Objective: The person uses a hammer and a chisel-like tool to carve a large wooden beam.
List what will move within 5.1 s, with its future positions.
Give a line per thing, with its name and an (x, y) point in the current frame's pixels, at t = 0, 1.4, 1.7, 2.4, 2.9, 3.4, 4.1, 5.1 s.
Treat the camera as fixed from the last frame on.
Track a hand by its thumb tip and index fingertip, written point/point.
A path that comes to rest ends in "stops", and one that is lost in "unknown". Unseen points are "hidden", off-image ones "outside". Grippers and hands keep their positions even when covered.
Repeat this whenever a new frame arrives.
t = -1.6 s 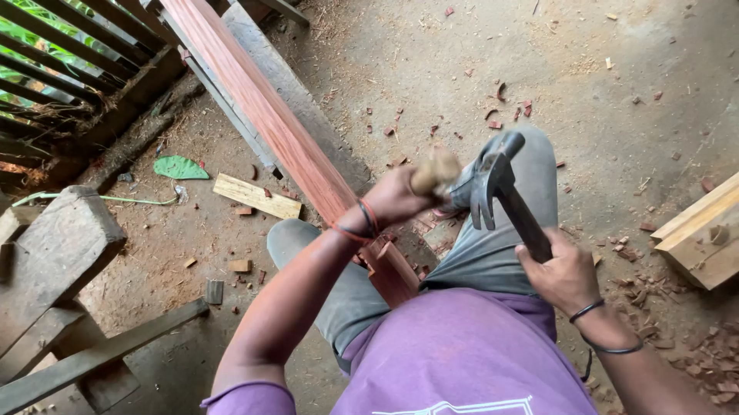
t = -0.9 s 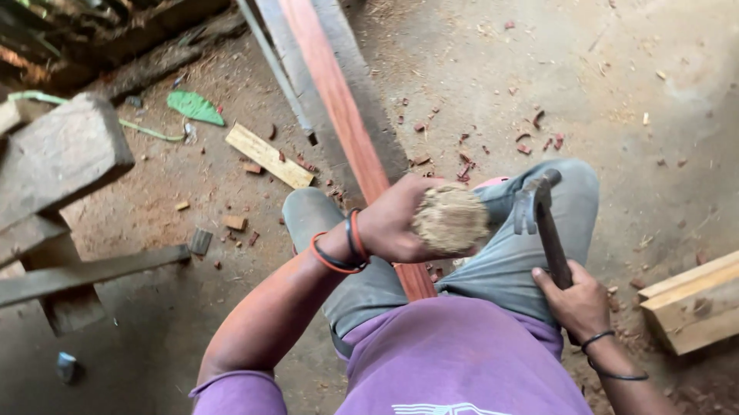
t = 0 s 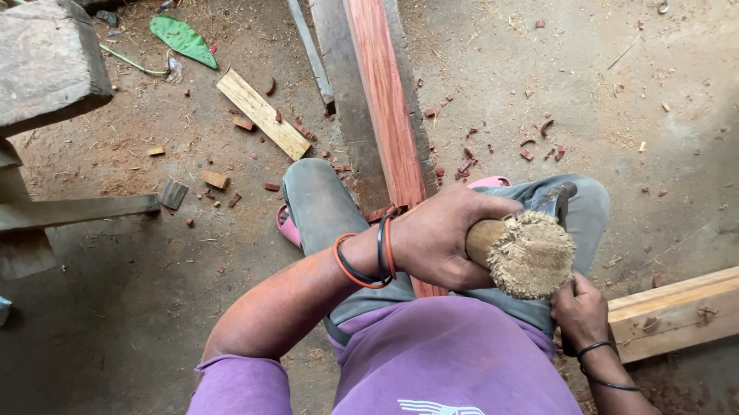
claw hammer with wooden handle: (557, 205) (563, 281) (514, 291) (493, 289) (468, 287) (496, 297) (481, 268) (474, 285)
chisel with frayed wooden handle: (514, 250) (460, 244) (426, 242) (435, 233) (417, 233) (424, 232) (358, 228) (410, 233)
left hand: (503, 279)/(529, 240) (481, 285)/(498, 249) (464, 289)/(477, 254) (457, 258)/(448, 247) (447, 259)/(436, 249) (460, 259)/(443, 250) (426, 261)/(418, 245) (433, 251)/(428, 243)
right hand: (562, 279)/(552, 282) (644, 349)/(650, 289) (593, 359)/(616, 304) (594, 363)/(625, 302) (577, 369)/(595, 307) (605, 381)/(638, 319) (566, 348)/(588, 301) (565, 361)/(591, 322)

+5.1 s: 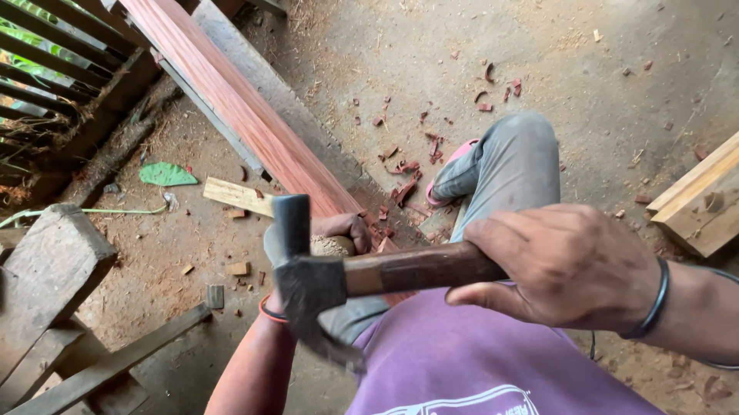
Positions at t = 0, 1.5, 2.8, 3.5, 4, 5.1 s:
claw hammer with wooden handle: (360, 276) (375, 322) (381, 310) (376, 271) (387, 234) (388, 276)
chisel with frayed wooden handle: (331, 248) (333, 256) (344, 257) (349, 248) hidden (305, 261)
left hand: (360, 252)/(353, 247) (378, 259)/(360, 252) (364, 244)/(366, 240) (375, 251)/(365, 246) (385, 242)/(379, 221) (364, 262)/(351, 257)
right hand: (466, 305)/(491, 253) (456, 316)/(480, 258) (455, 316)/(476, 265) (445, 292)/(477, 255) (446, 270)/(466, 239) (489, 307)/(513, 246)

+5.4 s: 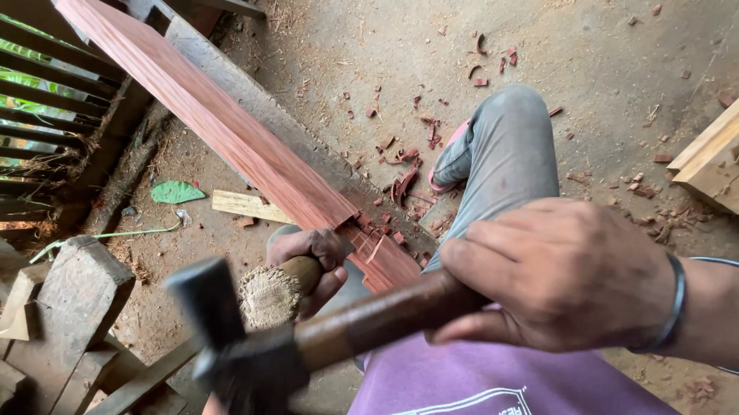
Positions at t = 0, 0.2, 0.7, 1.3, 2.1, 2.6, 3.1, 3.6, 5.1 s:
claw hammer with wooden handle: (323, 341) (333, 292) (326, 301) (319, 368) (336, 275) (352, 287) (344, 277) (341, 284) (327, 305)
chisel with frayed wooden handle: (286, 286) (300, 267) (298, 267) (297, 273) (316, 239) (323, 260) (321, 256) (321, 255) (315, 261)
left hand: (347, 272)/(327, 270) (343, 267)/(328, 263) (352, 267)/(334, 264) (354, 266)/(335, 259) (355, 249)/(345, 244) (353, 267)/(342, 259) (340, 261)/(339, 255) (353, 254)/(344, 249) (354, 258)/(344, 251)
right hand: (442, 341)/(463, 261) (440, 315)/(457, 241) (435, 320)/(460, 257) (437, 350)/(447, 257) (438, 301)/(455, 245) (440, 306)/(463, 251) (430, 301)/(453, 244) (428, 303)/(449, 248) (414, 321)/(439, 261)

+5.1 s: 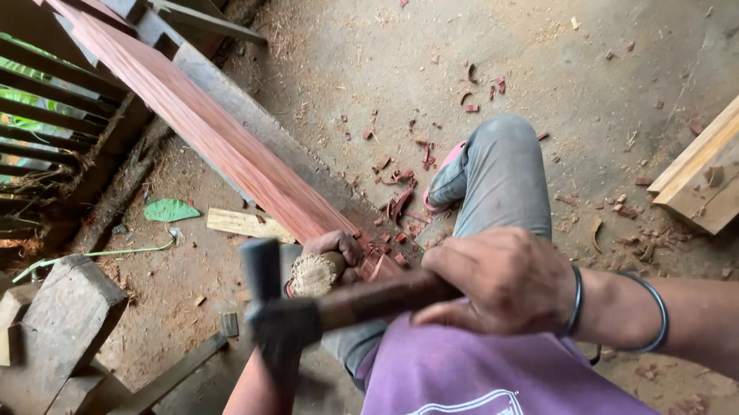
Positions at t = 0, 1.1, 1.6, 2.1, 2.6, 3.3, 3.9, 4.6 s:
claw hammer with wooden handle: (337, 309) (350, 281) (408, 210) (482, 176) (371, 280) (344, 296) (332, 295) (328, 371)
chisel with frayed wooden handle: (320, 271) (330, 258) (325, 255) (320, 250) (262, 297) (306, 270) (304, 273) (297, 293)
left hand: (358, 268)/(347, 262) (344, 264)/(346, 258) (399, 231)/(394, 204) (376, 254)/(354, 253) (324, 256)/(327, 251) (352, 270)/(335, 271) (337, 276)/(335, 272) (355, 277)/(333, 274)
right hand: (420, 324)/(443, 267) (418, 299)/(444, 256) (466, 255)/(482, 230) (517, 233)/(522, 206) (470, 301)/(489, 246) (445, 312)/(471, 260) (431, 313)/(455, 254) (444, 347)/(450, 268)

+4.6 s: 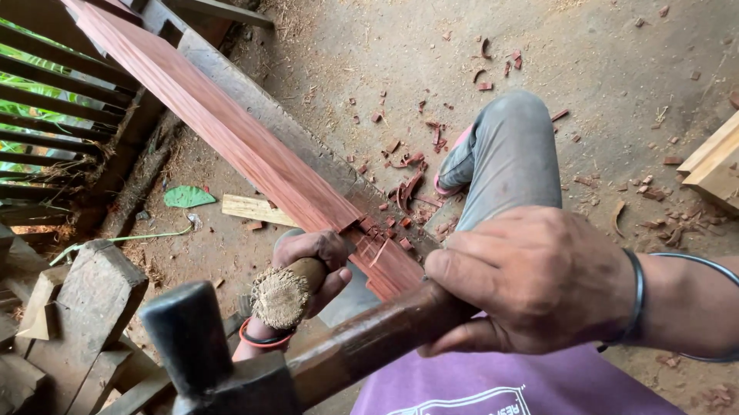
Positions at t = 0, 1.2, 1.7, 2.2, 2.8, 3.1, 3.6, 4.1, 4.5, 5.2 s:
claw hammer with wooden handle: (314, 373) (320, 296) (312, 329) (311, 349) (333, 280) (324, 339) (358, 276) (459, 206) (331, 339) (307, 363)
chisel with frayed wooden handle: (294, 288) (302, 261) (302, 272) (304, 272) (315, 256) (305, 272) (329, 247) (294, 310) (302, 305) (307, 300)
left hand: (352, 272)/(330, 268) (342, 264)/(331, 261) (351, 264)/(339, 264) (354, 261)/(338, 260) (334, 258)/(335, 259) (355, 265)/(341, 260) (365, 253)/(354, 253) (353, 298)/(327, 299) (352, 295)/(332, 295) (352, 298)/(340, 290)
right hand: (433, 350)/(443, 265) (426, 320)/(455, 266) (414, 339)/(437, 266) (409, 338)/(429, 269) (408, 302)/(432, 255) (408, 328)/(429, 272) (428, 305)/(447, 256) (494, 266)/(514, 226) (441, 268)/(466, 260) (425, 270)/(443, 264)

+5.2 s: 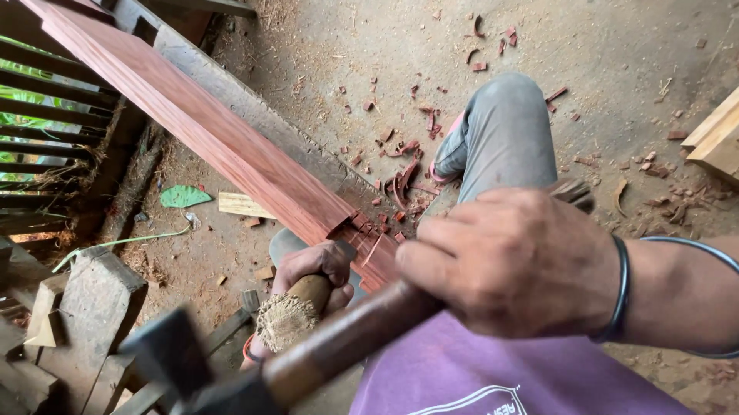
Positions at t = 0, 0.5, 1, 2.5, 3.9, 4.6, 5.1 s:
claw hammer with wooden handle: (294, 373) (300, 396) (309, 398) (334, 306) (337, 292) (328, 313) (411, 223)
chisel with frayed wooden handle: (300, 303) (304, 305) (300, 306) (316, 277) (319, 268) (317, 271) (328, 257)
left hand: (345, 299)/(335, 290) (356, 289)/(338, 285) (349, 290)/(332, 284) (345, 273)/(342, 270) (348, 260)/(342, 260) (359, 267)/(346, 258) (372, 240)/(373, 224)
right hand: (413, 271)/(433, 263) (422, 280)/(429, 273) (420, 290)/(417, 277) (433, 255)/(431, 249) (428, 255)/(426, 251) (427, 256)/(426, 254) (474, 233)/(480, 230)

